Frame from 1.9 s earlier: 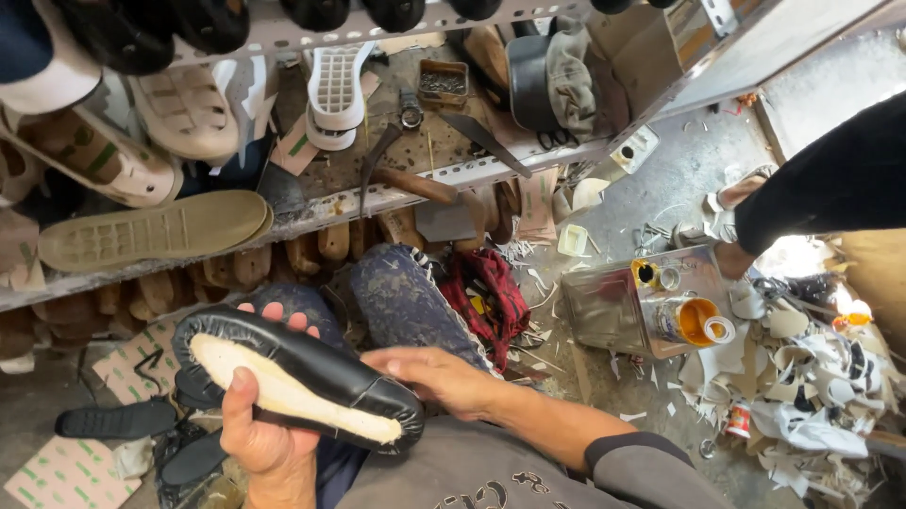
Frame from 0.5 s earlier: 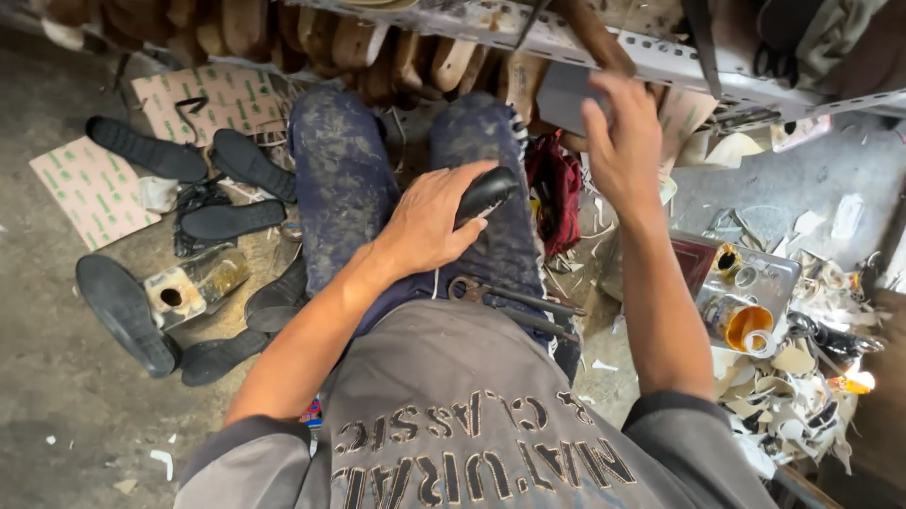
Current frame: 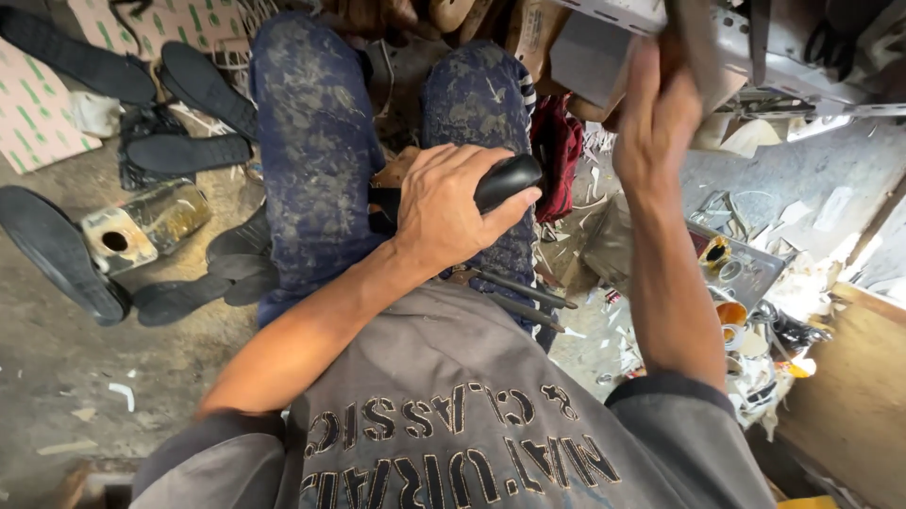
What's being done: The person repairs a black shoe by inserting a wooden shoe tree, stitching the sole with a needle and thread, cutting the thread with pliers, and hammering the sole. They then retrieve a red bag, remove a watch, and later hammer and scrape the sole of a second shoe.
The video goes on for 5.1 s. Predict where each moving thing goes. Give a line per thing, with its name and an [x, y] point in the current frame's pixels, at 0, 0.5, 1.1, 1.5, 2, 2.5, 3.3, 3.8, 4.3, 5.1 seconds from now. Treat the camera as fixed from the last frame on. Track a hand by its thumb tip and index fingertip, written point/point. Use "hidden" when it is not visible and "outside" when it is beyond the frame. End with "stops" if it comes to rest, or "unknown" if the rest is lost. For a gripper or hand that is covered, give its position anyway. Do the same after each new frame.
black leather shoe on a wooden last: [495, 184] [502, 185] [503, 182] [497, 174] [497, 179] [496, 177] [456, 229] [456, 247] [451, 232] [439, 224]
cobbler's hammer with wooden handle: [691, 49] [601, 193] [621, 218] [589, 191] [622, 164] [633, 155] [647, 151] [683, 271] [603, 255] [656, 204]
left hand: [535, 193]/[513, 162] [546, 194]/[517, 169] [541, 191]/[513, 158] [539, 189]/[511, 158] [535, 191]/[513, 159] [529, 193]/[509, 162] [492, 260]/[493, 203] [488, 268]/[487, 218] [486, 251]/[486, 204] [465, 239]/[464, 197]
right hand: [650, 45]/[659, 18] [580, 216]/[589, 204] [583, 215]/[589, 193] [594, 202]/[600, 196] [604, 171]/[608, 233] [628, 164]/[626, 202] [612, 176]/[599, 195] [617, 289]/[632, 260] [558, 274]/[557, 255] [568, 232]/[557, 210]

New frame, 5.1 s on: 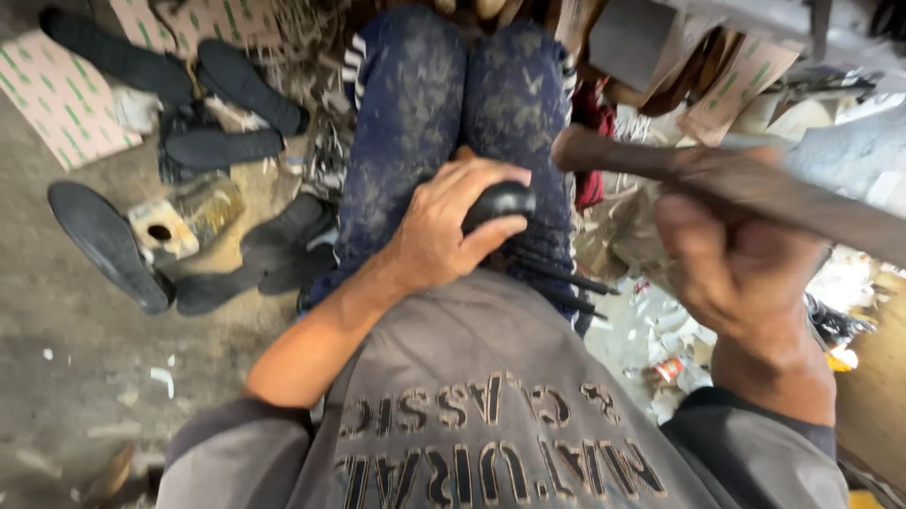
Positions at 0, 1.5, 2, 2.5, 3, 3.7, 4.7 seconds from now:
black leather shoe on a wooden last: [495, 206] [433, 210] [396, 218] [401, 202] [530, 194] [543, 182] [538, 165]
cobbler's hammer with wooden handle: [729, 184] [612, 202] [552, 261] [568, 231] [688, 195] [740, 179] [734, 133]
left hand: [523, 221]/[521, 179] [432, 232]/[446, 180] [393, 237]/[410, 186] [389, 228]/[407, 180] [567, 208]/[558, 160] [574, 198]/[563, 164] [564, 184]/[562, 147]
right hand: [643, 211]/[629, 189] [563, 205]/[559, 257] [520, 248]/[519, 257] [519, 229]/[514, 254] [646, 200]/[637, 199] [699, 203]/[681, 216] [658, 165]/[652, 228]

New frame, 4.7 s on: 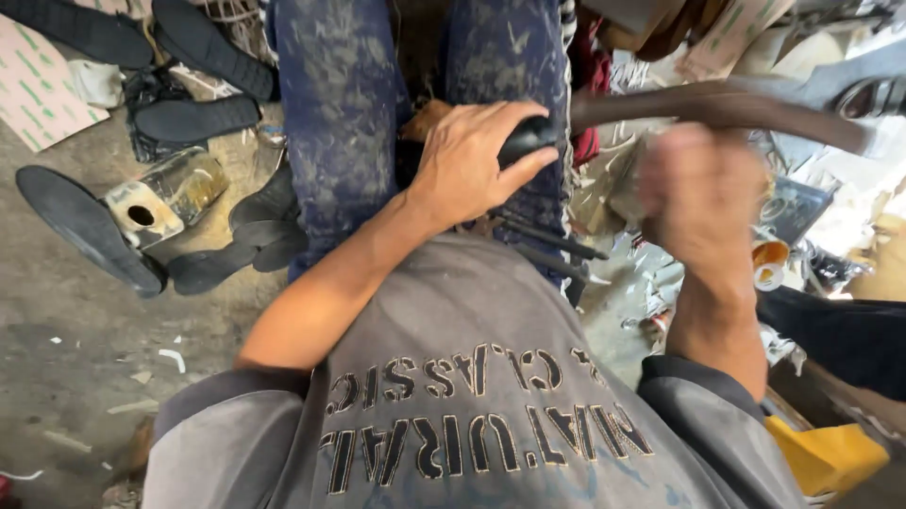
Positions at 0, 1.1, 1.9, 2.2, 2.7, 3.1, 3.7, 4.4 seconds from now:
black leather shoe on a wooden last: [521, 141] [462, 146] [457, 128] [453, 124] [474, 116] [468, 115] [466, 105] [466, 108]
cobbler's hammer with wooden handle: [715, 107] [490, 58] outside outside stops
flat steel shoemaker's knife: hidden outside outside outside [573, 98] [512, 124] [510, 98] [513, 92]
left hand: [549, 161]/[546, 122] [498, 90]/[483, 34] [476, 90]/[477, 26] [470, 64]/outside [480, 50]/[494, 17] [470, 43]/[488, 13] [471, 38]/[480, 29] [478, 43]/[482, 46]
right hand: [644, 139]/[639, 204] [531, 84]/[545, 66] outside outside [576, 127]/[569, 142] [518, 144]/[515, 157] [515, 124]/[515, 138] [518, 117]/[524, 133]

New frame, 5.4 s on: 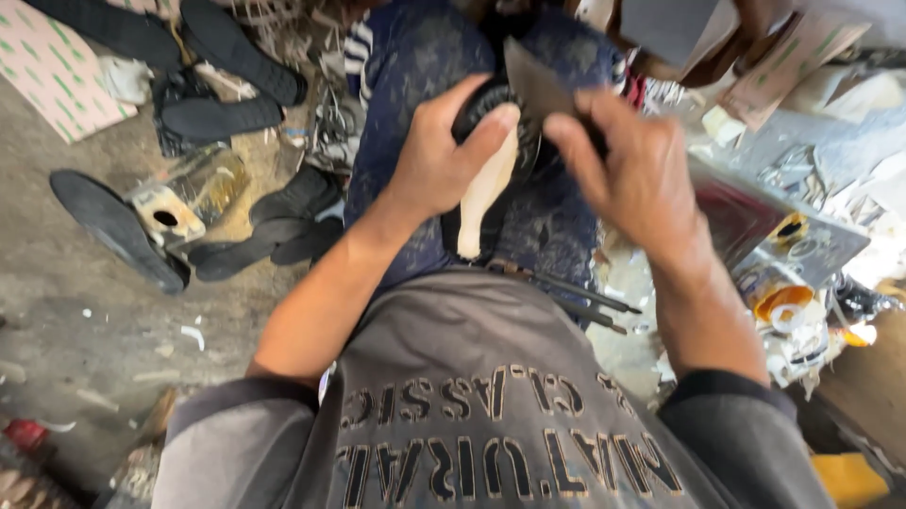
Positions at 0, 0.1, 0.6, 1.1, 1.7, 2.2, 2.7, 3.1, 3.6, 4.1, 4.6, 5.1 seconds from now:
black leather shoe on a wooden last: [488, 173] [491, 183] [484, 175] [484, 177] [480, 182] [486, 176] [479, 187] [474, 185] [501, 198] [493, 196] [487, 182] [478, 185]
flat steel shoemaker's knife: [545, 96] [549, 108] [540, 112] [611, 128] [552, 107] [543, 98] [534, 122] [572, 161] [603, 151] [539, 158] [578, 184] [539, 101]
left hand: [509, 118]/[506, 93] [510, 119]/[506, 92] [498, 116]/[514, 99] [517, 110]/[504, 134] [422, 101]/[530, 93] [421, 97]/[536, 92] [414, 102]/[536, 117] [412, 100]/[529, 100] [527, 130]/[526, 119] [503, 142]/[504, 126] [450, 142]/[435, 103] [456, 148]/[453, 60]
right hand: [556, 142]/[578, 146] [555, 140]/[578, 137] [550, 156]/[574, 152] [625, 152]/[636, 156] [565, 127]/[596, 118] [562, 117]/[599, 95] [555, 130]/[588, 111] [595, 155]/[628, 140] [609, 176]/[611, 148] [548, 179]/[561, 177] [591, 209]/[602, 201] [553, 122]/[586, 119]

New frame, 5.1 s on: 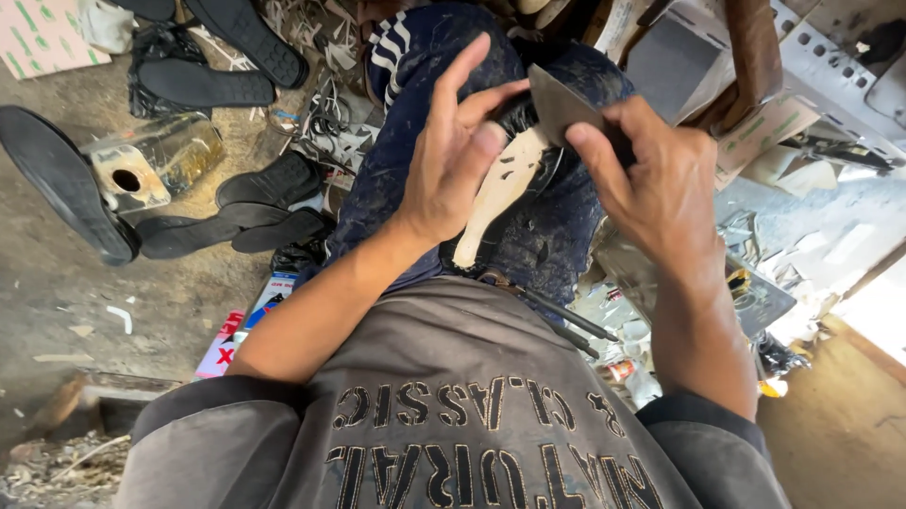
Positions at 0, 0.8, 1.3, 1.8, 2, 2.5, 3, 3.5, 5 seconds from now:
black leather shoe on a wooden last: [504, 181] [507, 191] [507, 168] [519, 179] [518, 178] [523, 170] [513, 184] [518, 187] [518, 192]
flat steel shoemaker's knife: [569, 113] [566, 136] [655, 100] [568, 122] [550, 123] [580, 113] [550, 115] [548, 124] [542, 139]
left hand: [493, 139]/[493, 58] [458, 129]/[482, 29] [550, 162]/[507, 74] [522, 150]/[504, 120] [510, 143]/[508, 140] [528, 174]/[517, 104] [447, 120]/[506, 46] [459, 127]/[505, 40] [518, 168]/[504, 157]
right hand: [577, 135]/[603, 140] [582, 149]/[614, 128] [657, 127]/[686, 122] [572, 139]/[608, 134] [560, 138]/[600, 129] [589, 131]/[623, 124] [566, 118]/[616, 100] [572, 132]/[622, 123] [547, 144]/[599, 139]

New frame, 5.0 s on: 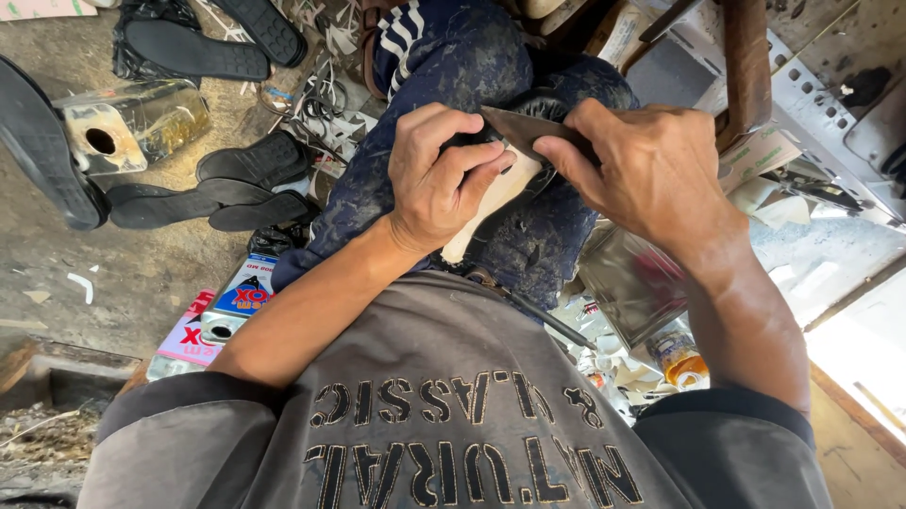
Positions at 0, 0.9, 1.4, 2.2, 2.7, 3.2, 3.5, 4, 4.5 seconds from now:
black leather shoe on a wooden last: [507, 184] [502, 195] [500, 204] [468, 239] [489, 212] [493, 190] [497, 181] [501, 178] [501, 193]
flat steel shoemaker's knife: [535, 134] [535, 148] [518, 165] [678, 236] [566, 194] [540, 182] [549, 169] [554, 158] [567, 118]
left hand: [509, 160]/[496, 147] [491, 173]/[481, 159] [487, 182]/[482, 168] [458, 249]/[440, 175] [465, 296]/[439, 193] [485, 279]/[454, 171] [489, 268]/[458, 168] [498, 264]/[468, 165] [480, 276]/[461, 178]
right hand: [540, 140]/[592, 141] [546, 162]/[588, 162] [530, 186]/[573, 208] [670, 250]/[669, 242] [572, 216]/[561, 218] [548, 200]/[530, 212] [552, 185]/[538, 208] [555, 175]/[552, 202] [568, 146]/[577, 173]

